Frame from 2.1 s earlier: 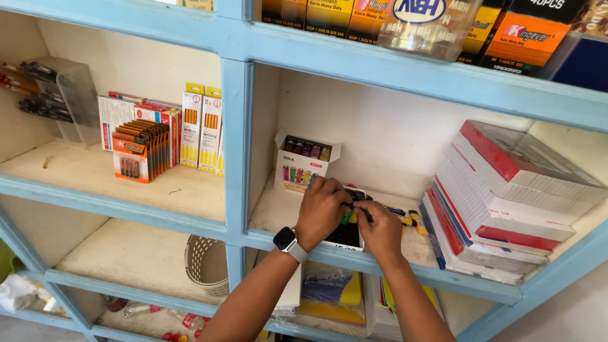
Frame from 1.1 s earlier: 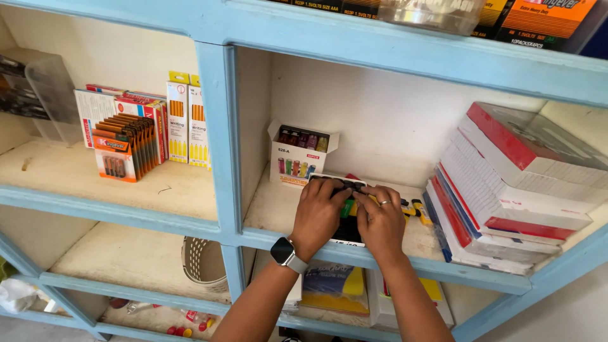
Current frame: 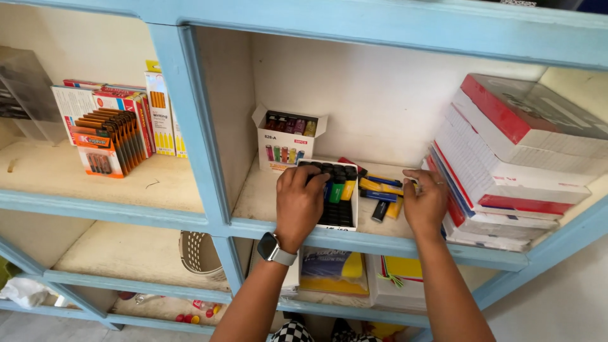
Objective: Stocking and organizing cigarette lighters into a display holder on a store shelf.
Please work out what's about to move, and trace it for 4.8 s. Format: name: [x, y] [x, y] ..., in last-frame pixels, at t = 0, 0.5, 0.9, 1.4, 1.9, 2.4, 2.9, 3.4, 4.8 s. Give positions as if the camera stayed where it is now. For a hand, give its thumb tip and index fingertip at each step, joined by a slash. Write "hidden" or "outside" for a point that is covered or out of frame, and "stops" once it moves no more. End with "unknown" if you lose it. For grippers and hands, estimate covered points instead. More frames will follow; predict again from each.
blue lighter: [383, 181] hidden hidden hidden [406, 173] [352, 188] [349, 190] [345, 195] [345, 198]
left hand: [320, 185]/[327, 175] [382, 191]/[388, 185] [392, 186]/[388, 179] [388, 188]/[388, 184] [406, 180]/[416, 162] [349, 195]/[353, 180] [345, 196]/[348, 182] [342, 196]/[345, 188] [333, 196]/[345, 180]
right hand: [407, 181]/[406, 172] [420, 189]/[415, 177] [415, 189]/[411, 179] [413, 191]/[410, 179] [406, 185]/[419, 167] [356, 197]/[360, 179] [352, 197]/[354, 185] [353, 196]/[355, 186] [364, 198]/[351, 181]

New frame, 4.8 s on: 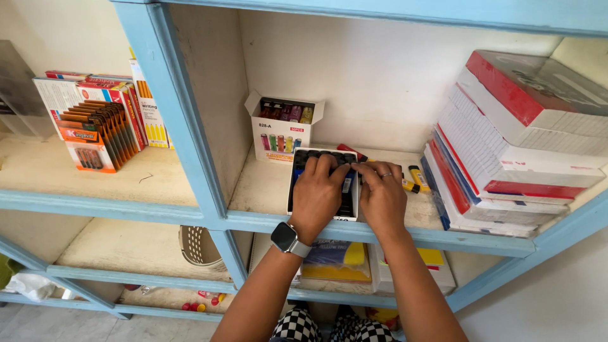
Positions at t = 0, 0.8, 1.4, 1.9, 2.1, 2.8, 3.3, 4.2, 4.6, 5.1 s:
yellow lighter: hidden [383, 166] hidden hidden hidden [395, 175] [301, 184] stops
left hand: [336, 182]/[347, 164] [343, 183]/[353, 169] [398, 154]/[397, 155] [393, 163]/[390, 159] [396, 162]/[392, 155] [392, 182]/[396, 161] [294, 184]/[289, 170] [292, 186]/[290, 177] [291, 187]/[296, 168] [290, 186]/[291, 166]
right hand: [368, 183]/[354, 166] [414, 171]/[410, 154] [440, 176]/[440, 165] [439, 175]/[438, 163] [438, 178]/[438, 166] [397, 190]/[409, 171] [307, 185]/[306, 167] [308, 184]/[311, 173] [309, 183]/[312, 174] [307, 181]/[303, 167]

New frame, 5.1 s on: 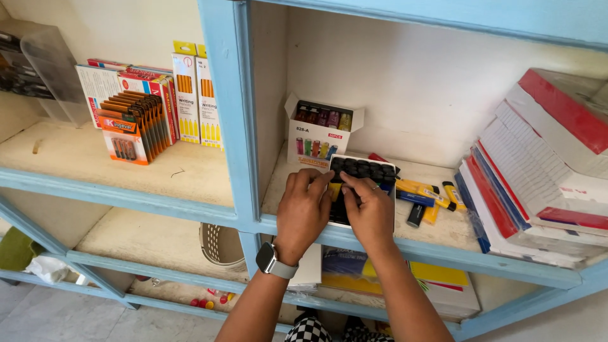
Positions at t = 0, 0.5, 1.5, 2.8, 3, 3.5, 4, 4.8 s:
yellow lighter: [445, 202] [445, 202] [445, 202] [451, 195] [452, 194] [451, 202] [357, 187] [346, 194]
left hand: [328, 192]/[331, 172] [326, 190]/[331, 172] [329, 190]/[327, 168] [432, 207]/[439, 194] [445, 195]/[446, 190] [448, 213]/[463, 192] [350, 183]/[354, 168] [343, 188]/[347, 176]
right hand: [343, 188]/[341, 173] [346, 187]/[341, 173] [352, 192]/[349, 178] [444, 199]/[447, 195] [447, 195]/[456, 192] [448, 204]/[484, 189] [363, 194]/[367, 174] [358, 199]/[355, 180]

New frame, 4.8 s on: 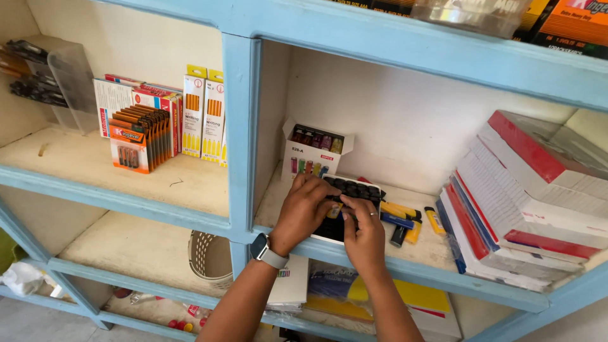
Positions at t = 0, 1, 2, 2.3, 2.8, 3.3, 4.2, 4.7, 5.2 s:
yellow lighter: [333, 209] [337, 210] [336, 209] [336, 209] [338, 209] [353, 209] stops
yellow lighter: [402, 210] [402, 210] [402, 210] [402, 210] [402, 210] [402, 210] [418, 203] [426, 199] [386, 201]
left hand: [332, 203]/[336, 192] [332, 206]/[336, 192] [328, 206]/[335, 190] [330, 206]/[335, 190] [333, 204]/[334, 189] [340, 201]/[343, 194] [410, 205]/[404, 197] [423, 199]/[427, 189] [390, 205]/[396, 187]
right hand: [345, 215]/[343, 197] [346, 214]/[344, 197] [344, 216]/[342, 194] [344, 216]/[342, 194] [346, 217]/[345, 201] [424, 219]/[425, 204] [420, 217]/[422, 197] [423, 214]/[434, 193] [390, 208]/[400, 191]

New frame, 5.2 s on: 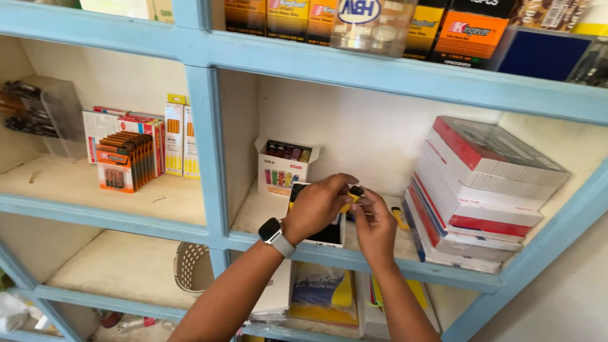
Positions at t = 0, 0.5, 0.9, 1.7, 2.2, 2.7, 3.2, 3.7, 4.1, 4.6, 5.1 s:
yellow lighter: [351, 199] [327, 208] [323, 213] [323, 212] [323, 212] [321, 211] [322, 211] [329, 208] stops
yellow lighter: [400, 219] [400, 219] [400, 219] [400, 219] [400, 219] [400, 219] [400, 219] [412, 217] [412, 213] [411, 208] [410, 202]
left hand: [349, 200]/[353, 183] [322, 212]/[323, 201] [320, 210]/[322, 201] [319, 209]/[322, 197] [318, 209]/[323, 196] [317, 207]/[320, 186] [316, 204]/[318, 187] [375, 213]/[384, 207] [403, 208]/[398, 203] [417, 206]/[417, 197] [412, 205]/[418, 191]
right hand: [355, 204]/[362, 189] [331, 212]/[335, 198] [331, 213]/[333, 200] [333, 213]/[329, 197] [335, 214]/[327, 196] [334, 217]/[328, 195] [342, 215]/[335, 199] [407, 219]/[414, 200] [408, 226]/[418, 206] [407, 227]/[421, 203] [409, 214]/[419, 199]

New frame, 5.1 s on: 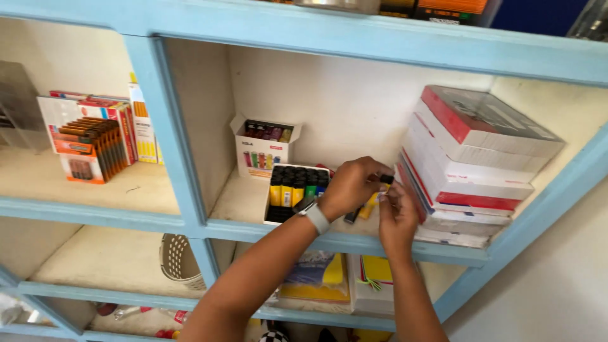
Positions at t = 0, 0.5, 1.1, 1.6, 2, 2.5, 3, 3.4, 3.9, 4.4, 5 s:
yellow lighter: [384, 183] [308, 195] [306, 202] stops
yellow lighter: [367, 208] [367, 208] [367, 208] [367, 208] [367, 208] [367, 208] [367, 208] [367, 208] [367, 208] [374, 201] [383, 194]
left hand: [384, 187]/[390, 172] [306, 195]/[307, 183] [307, 199]/[306, 188] [306, 198]/[305, 191] [306, 200]/[305, 191] [304, 200]/[304, 190] [304, 201]/[306, 184] [306, 199]/[305, 185] [318, 209]/[324, 202] [355, 226]/[373, 200] [374, 216]/[391, 180]
right hand: [383, 196]/[393, 180] [314, 200]/[319, 179] [315, 202]/[316, 187] [314, 204]/[315, 188] [315, 202]/[315, 189] [317, 202]/[312, 187] [316, 202]/[311, 186] [321, 200]/[317, 185] [380, 213]/[379, 197] [382, 214]/[382, 194] [380, 203]/[396, 185]

